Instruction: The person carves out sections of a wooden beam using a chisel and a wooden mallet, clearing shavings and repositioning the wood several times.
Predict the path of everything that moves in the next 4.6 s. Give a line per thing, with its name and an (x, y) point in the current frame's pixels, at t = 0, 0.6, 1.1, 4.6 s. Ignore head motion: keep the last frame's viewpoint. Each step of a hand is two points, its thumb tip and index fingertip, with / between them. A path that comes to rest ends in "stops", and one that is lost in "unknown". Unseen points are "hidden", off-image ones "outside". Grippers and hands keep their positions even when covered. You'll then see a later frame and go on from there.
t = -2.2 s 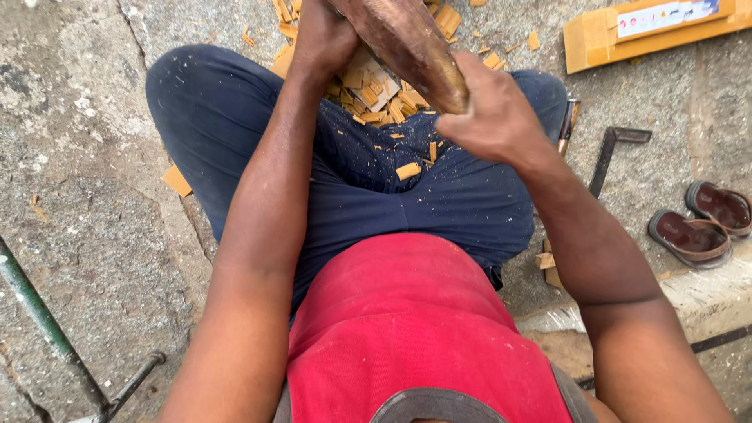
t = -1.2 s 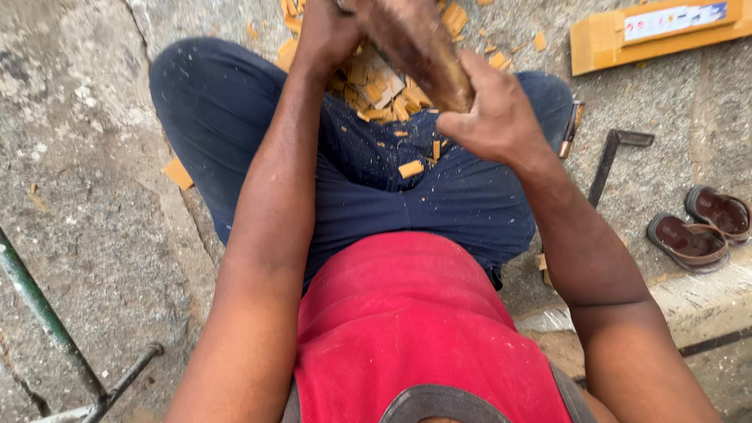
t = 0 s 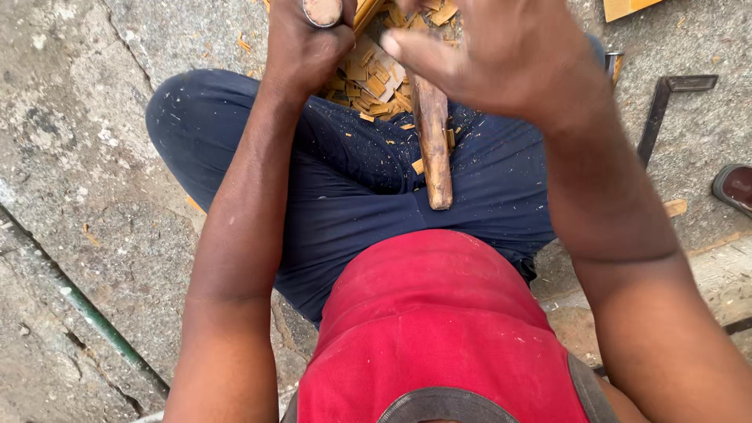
left hand: (345, 30)/(348, 26) (338, 31)/(339, 21) (337, 32)/(336, 19) (335, 57)/(332, 38)

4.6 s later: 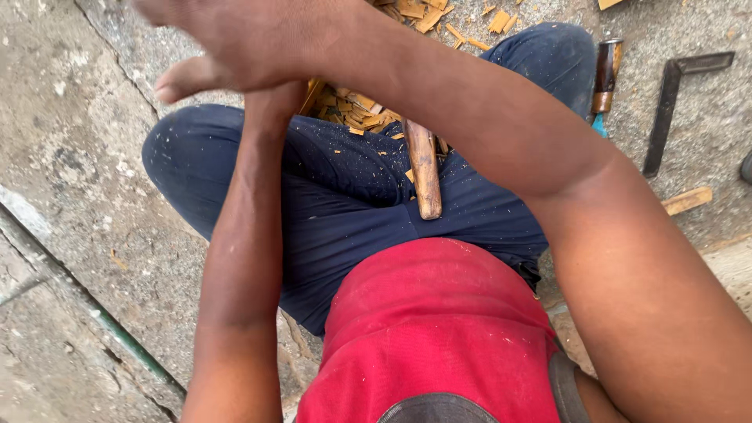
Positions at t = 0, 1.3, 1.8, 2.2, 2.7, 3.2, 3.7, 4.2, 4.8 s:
wood-handled chisel with red band: hidden hidden hidden (261, 23) (276, 40) (273, 40) (256, 46) outside outside
long notched yellow wooden beam: (311, 94) (311, 94) (311, 94) (311, 94) (311, 94) (311, 94) (311, 94) (311, 94) (357, 9)
left hand: (314, 50)/(308, 31) (314, 43)/(299, 8) (316, 37)/(296, 1) (296, 34)/(280, 21) (300, 50)/(286, 36) (314, 52)/(299, 38) (260, 30)/(229, 15) outside (325, 63)/(309, 30)

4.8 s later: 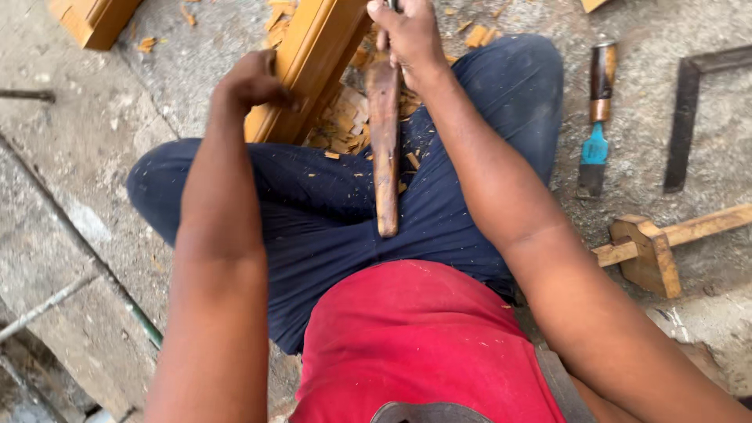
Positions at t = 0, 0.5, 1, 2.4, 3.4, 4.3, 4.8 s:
wooden club mallet: (384, 141) (384, 141) (384, 141) (384, 141) (413, 202) (334, 149) (330, 27)
wood-handled chisel with red band: (392, 18) (385, 2) outside (386, 9) (241, 117) (296, 109) (286, 113)
long notched yellow wooden beam: (320, 49) (318, 58) (319, 47) (330, 54) (338, 118) stops
left hand: (295, 100)/(280, 70) (274, 70)/(272, 62) (294, 111)/(268, 75) (323, 107)/(294, 84) (243, 88)/(241, 97) (299, 88)/(293, 95) (285, 88)/(286, 98)
right hand: (374, 5)/(376, 10) outside/(379, 3) outside outside (401, 147)/(401, 105) (404, 212)/(384, 112) (413, 175)/(401, 111)

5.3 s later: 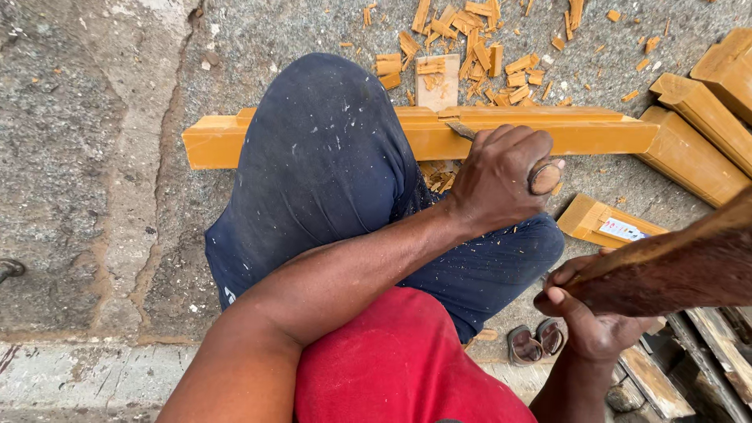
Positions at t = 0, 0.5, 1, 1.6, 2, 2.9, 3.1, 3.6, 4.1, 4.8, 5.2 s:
wooden club mallet: (681, 268) (604, 189) (592, 199) (683, 264) (574, 191) (544, 200) (614, 208) (659, 237) (574, 212) (546, 211) (614, 219)
wood-handled chisel with red band: (503, 154) (500, 147) (498, 146) (502, 154) (459, 131) (451, 130) (518, 200) (497, 173) (457, 146) (446, 145) (484, 162)
left hand: (557, 168)/(538, 160) (552, 158)/(534, 148) (554, 159)/(535, 155) (563, 170)/(541, 157) (548, 160)/(534, 144) (528, 153)/(515, 144) (577, 225)/(551, 209) (548, 191)/(533, 178) (551, 172)/(529, 156) (536, 183)/(520, 162) (539, 176)/(517, 170)
right hand: (555, 288)/(606, 260) (547, 271)/(584, 233) (542, 278)/(571, 236) (591, 282)/(641, 247) (551, 275)/(582, 252) (523, 267)/(543, 235) (543, 264)/(555, 234) (633, 246)/(638, 222) (555, 298)/(585, 256) (539, 289)/(560, 251) (551, 290)/(565, 267)

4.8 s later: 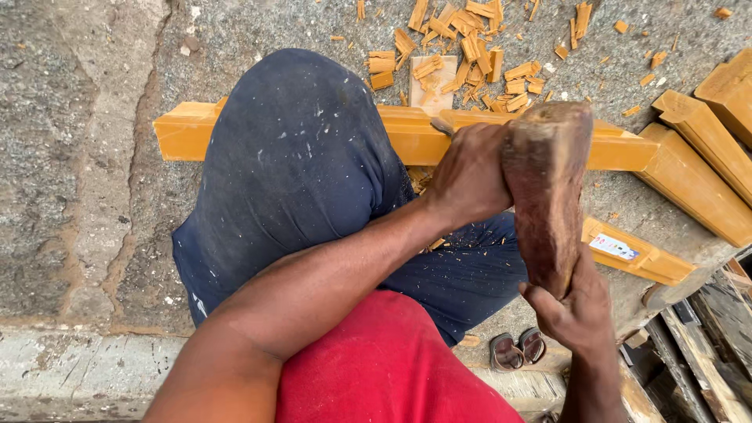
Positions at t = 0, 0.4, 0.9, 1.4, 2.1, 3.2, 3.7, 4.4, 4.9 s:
wooden club mallet: (548, 206) (619, 218) (591, 236) (627, 246) (683, 258) (522, 196) (619, 204) (447, 217) (447, 217)
wood-handled chisel with red band: (447, 128) (487, 150) (510, 191) (499, 145) (501, 137) hidden (482, 156) (486, 177) (458, 125)
left hand: (540, 176)/(525, 152) (544, 168)/(521, 160) (578, 232)/(560, 215) (549, 156)/(506, 148) (552, 144)/(511, 142) (529, 187)/(523, 163) (541, 185)/(519, 165) (543, 242)/(553, 198) (526, 183)/(530, 153)
right hand: (532, 286)/(558, 249) (545, 288)/(562, 265) (552, 265)/(560, 259) (582, 264)/(592, 256) (651, 271)/(684, 241) (542, 301)/(553, 245) (530, 292)/(538, 264) (458, 174)/(484, 147) (433, 137)/(439, 121)

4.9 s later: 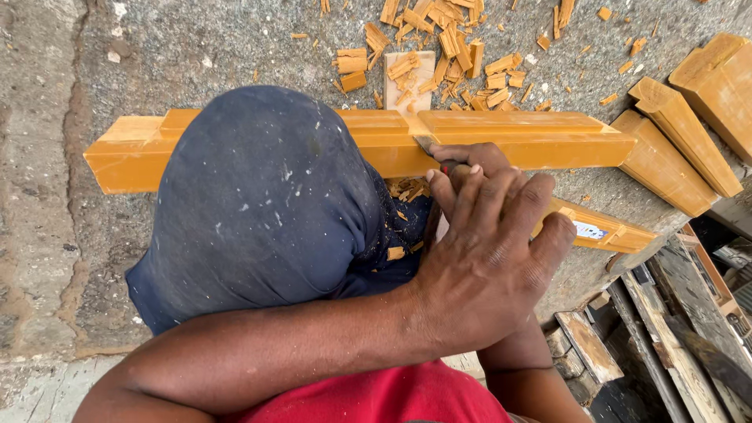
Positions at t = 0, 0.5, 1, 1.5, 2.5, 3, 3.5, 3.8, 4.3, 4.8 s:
wood-handled chisel with red band: (463, 174) (467, 182) (470, 177) (478, 162) (466, 176) (466, 171) (476, 156) (566, 248) (544, 345) (523, 330)
long notched yellow wooden beam: (376, 143) (376, 143) (376, 143) (376, 143) (376, 143) (376, 143) (376, 143) (376, 143) (425, 106) (417, 89)
left hand: (546, 258)/(552, 224) (543, 261)/(555, 215) (560, 279)/(585, 227) (603, 301)/(619, 263) (571, 297)/(583, 248) (566, 291)/(575, 237) (589, 308)/(609, 272) (347, 134)/(296, 71) (142, 138)/(97, 109) (93, 54)/(67, 34)
right hand: (431, 178)/(438, 159) (433, 179)/(439, 162) (435, 180)/(442, 164) (432, 178)/(439, 166) (428, 172)/(435, 163) (425, 162)/(434, 150) (432, 146)/(444, 142) (530, 248)/(563, 221) (522, 372)/(560, 325) (513, 342)/(533, 297)

